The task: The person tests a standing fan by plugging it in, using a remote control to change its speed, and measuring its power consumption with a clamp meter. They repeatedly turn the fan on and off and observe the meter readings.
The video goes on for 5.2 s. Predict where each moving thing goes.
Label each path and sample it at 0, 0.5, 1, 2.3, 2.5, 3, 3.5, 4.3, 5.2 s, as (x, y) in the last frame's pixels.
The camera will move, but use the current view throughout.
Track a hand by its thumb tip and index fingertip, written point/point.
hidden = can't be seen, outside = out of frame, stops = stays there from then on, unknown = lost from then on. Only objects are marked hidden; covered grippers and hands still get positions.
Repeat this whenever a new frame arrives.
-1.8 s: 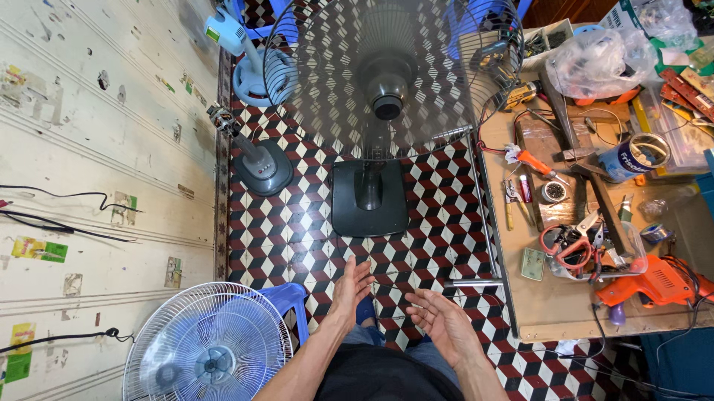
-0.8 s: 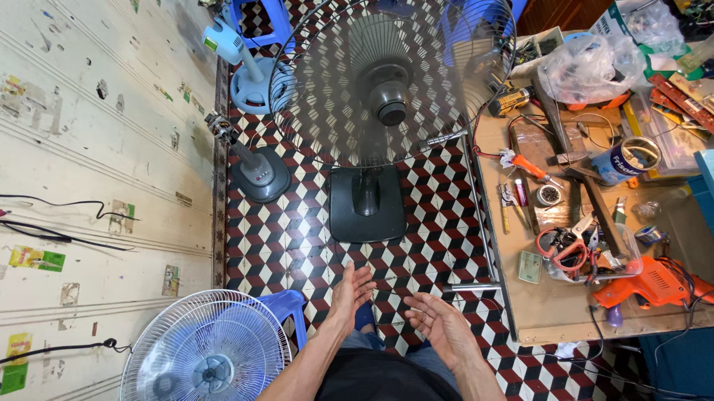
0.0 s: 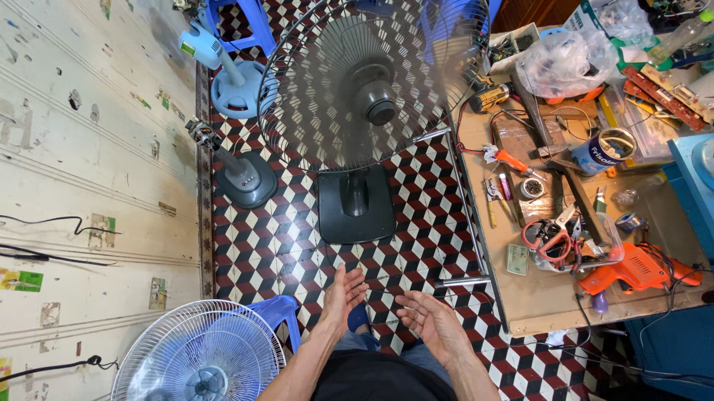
left hand: (340, 267)/(360, 272) (341, 266)/(361, 272) (344, 269)/(363, 275) (346, 266)/(366, 271) (347, 266)/(366, 271) (348, 261)/(368, 266) (353, 258)/(372, 262) (358, 254)/(370, 257) (350, 241)/(398, 245)
right hand: (419, 293)/(406, 294) (420, 294)/(406, 295) (419, 295)/(405, 296) (418, 295)/(406, 295) (419, 294)/(407, 295) (421, 292)/(407, 293) (415, 296)/(402, 299) (428, 286)/(416, 288) (492, 274)/(447, 254)

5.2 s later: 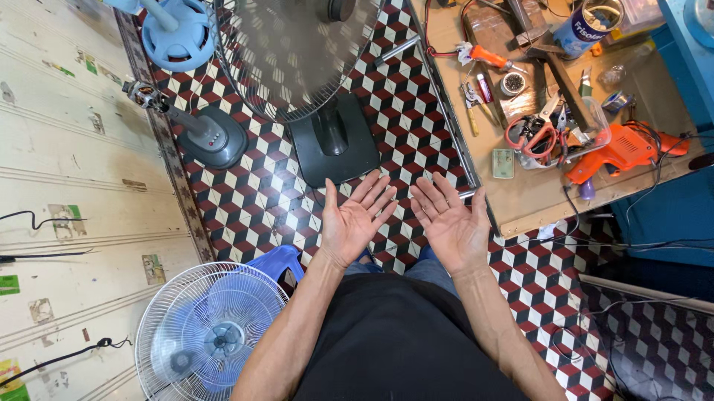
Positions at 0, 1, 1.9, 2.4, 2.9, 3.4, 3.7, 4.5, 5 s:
left hand: (325, 179)/(379, 173) (333, 191)/(372, 188) (332, 193)/(369, 191) (332, 193)/(368, 190) (332, 193)/(368, 191) (333, 194)/(368, 192) (333, 194)/(367, 191) (314, 168)/(339, 163) (303, 120)/(320, 119)
right hand: (484, 186)/(433, 174) (425, 208)/(410, 198) (424, 211)/(408, 205) (423, 212)/(408, 207) (422, 213)/(407, 209) (421, 213)/(405, 211) (423, 211)/(406, 210) (436, 209)/(422, 210) (422, 184)/(408, 192)

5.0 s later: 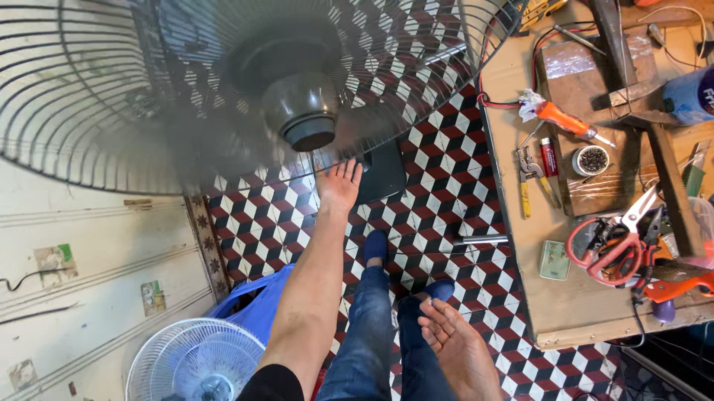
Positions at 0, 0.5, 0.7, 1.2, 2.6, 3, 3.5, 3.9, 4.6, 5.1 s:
left hand: (316, 163)/(339, 157) (314, 153)/(337, 147) (316, 148)/(342, 132) (428, 217)/(438, 230) (354, 204)/(357, 198) (333, 139)/(340, 137) (319, 129)/(332, 134) (318, 131)/(332, 135) (402, 208)/(406, 208) outside
right hand: (454, 308)/(434, 302) (456, 295)/(438, 292) (469, 308)/(448, 298) (549, 381)/(522, 357) (519, 360)/(497, 346) (443, 296)/(429, 293) (442, 291)/(428, 291) (443, 290)/(429, 289) (475, 301)/(460, 291) outside

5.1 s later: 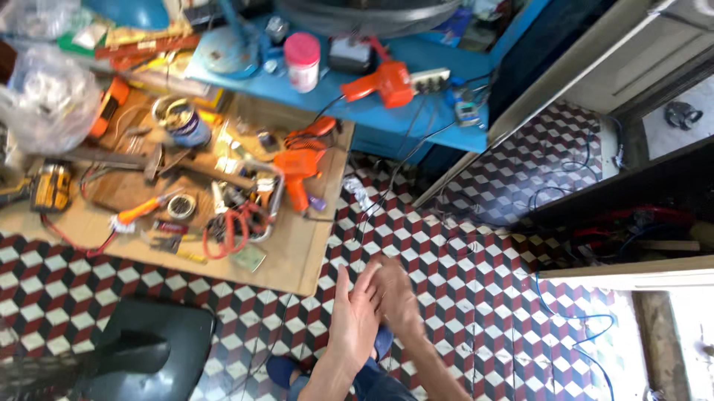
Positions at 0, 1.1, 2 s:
blue clamp meter: (464, 108) (514, 26) (527, 3)
left hand: (339, 271)/(377, 264) (468, 81)/(464, 78) (476, 53)/(479, 37)
right hand: (375, 279)/(382, 256) (479, 90)/(497, 81) (473, 86)/(499, 71)

